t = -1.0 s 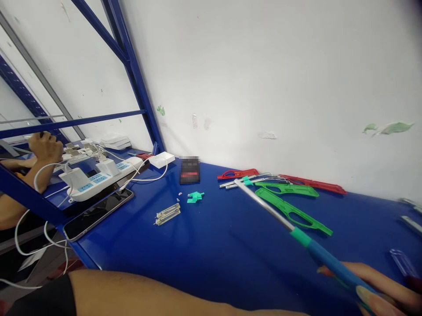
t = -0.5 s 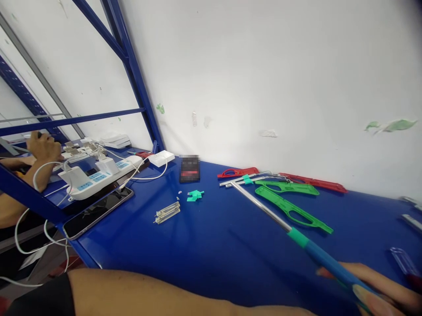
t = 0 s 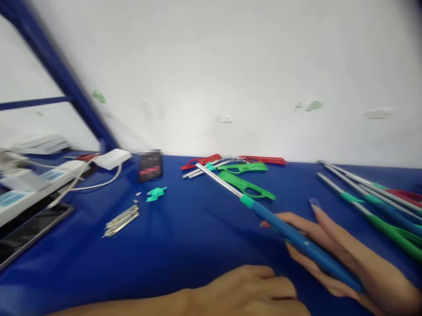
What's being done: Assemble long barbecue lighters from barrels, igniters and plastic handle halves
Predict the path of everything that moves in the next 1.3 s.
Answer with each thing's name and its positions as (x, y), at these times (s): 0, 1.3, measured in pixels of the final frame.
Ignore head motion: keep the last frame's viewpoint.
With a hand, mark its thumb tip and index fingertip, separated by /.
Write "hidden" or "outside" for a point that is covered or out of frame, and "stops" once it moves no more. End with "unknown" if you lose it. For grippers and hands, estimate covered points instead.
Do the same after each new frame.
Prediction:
blue long barbecue lighter: (274, 220) (297, 224)
left hand: outside (311, 278)/(298, 250)
right hand: (315, 227)/(280, 223) (295, 251)/(275, 230)

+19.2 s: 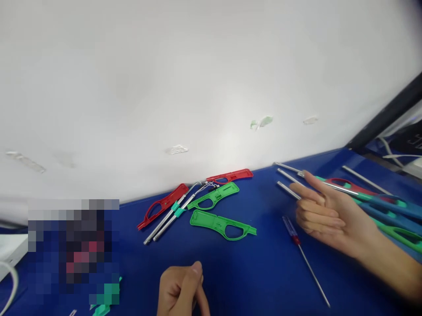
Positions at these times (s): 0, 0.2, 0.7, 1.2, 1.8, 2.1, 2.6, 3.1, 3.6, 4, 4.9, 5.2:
green plastic handle half: (222, 226) (222, 226) (223, 228) (230, 264) (227, 276) (225, 285) stops
left hand: (204, 258)/outside (203, 257)/outside (200, 261)/outside (200, 259)/outside (188, 269)/(213, 312) unknown
right hand: (307, 175)/(313, 199) (312, 172)/(313, 205) (268, 277)/(243, 247) (272, 301)/(241, 255) outside/(240, 235) outside/(239, 239) (274, 274)/(245, 218) (256, 228)/(245, 203) (272, 198)/(269, 180) (277, 195)/(280, 178) (283, 187)/(296, 170) (282, 185)/(293, 166)

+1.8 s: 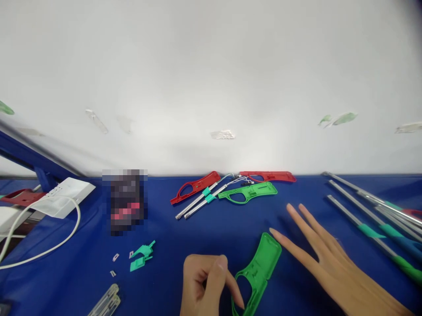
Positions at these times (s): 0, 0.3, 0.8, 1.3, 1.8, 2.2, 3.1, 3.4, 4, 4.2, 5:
green plastic handle half: (258, 274) (253, 281) stops
right hand: outside/(276, 237) outside/(273, 241) (321, 293)/(287, 223) (292, 236)/(286, 206) (321, 209)/(326, 189) (334, 208)/(348, 190) (347, 202)/(379, 186) (343, 198)/(373, 179) (330, 199)/(356, 178) (331, 200)/(354, 178) (319, 203)/(327, 188)

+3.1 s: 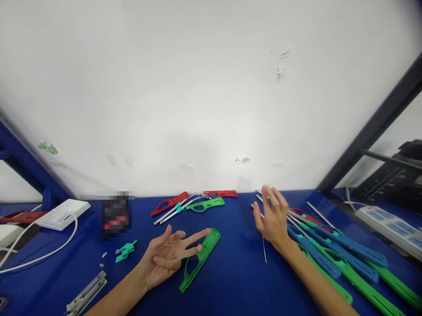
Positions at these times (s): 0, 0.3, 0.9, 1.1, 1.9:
left hand: (174, 226)/(182, 236) (179, 221)/(185, 220) (178, 224)/(174, 215) (176, 224)/(172, 216) (177, 226)/(172, 218)
right hand: (250, 203)/(257, 192) (250, 202)/(256, 189) (244, 203)/(250, 189) (245, 203)/(250, 190) (243, 207)/(245, 197)

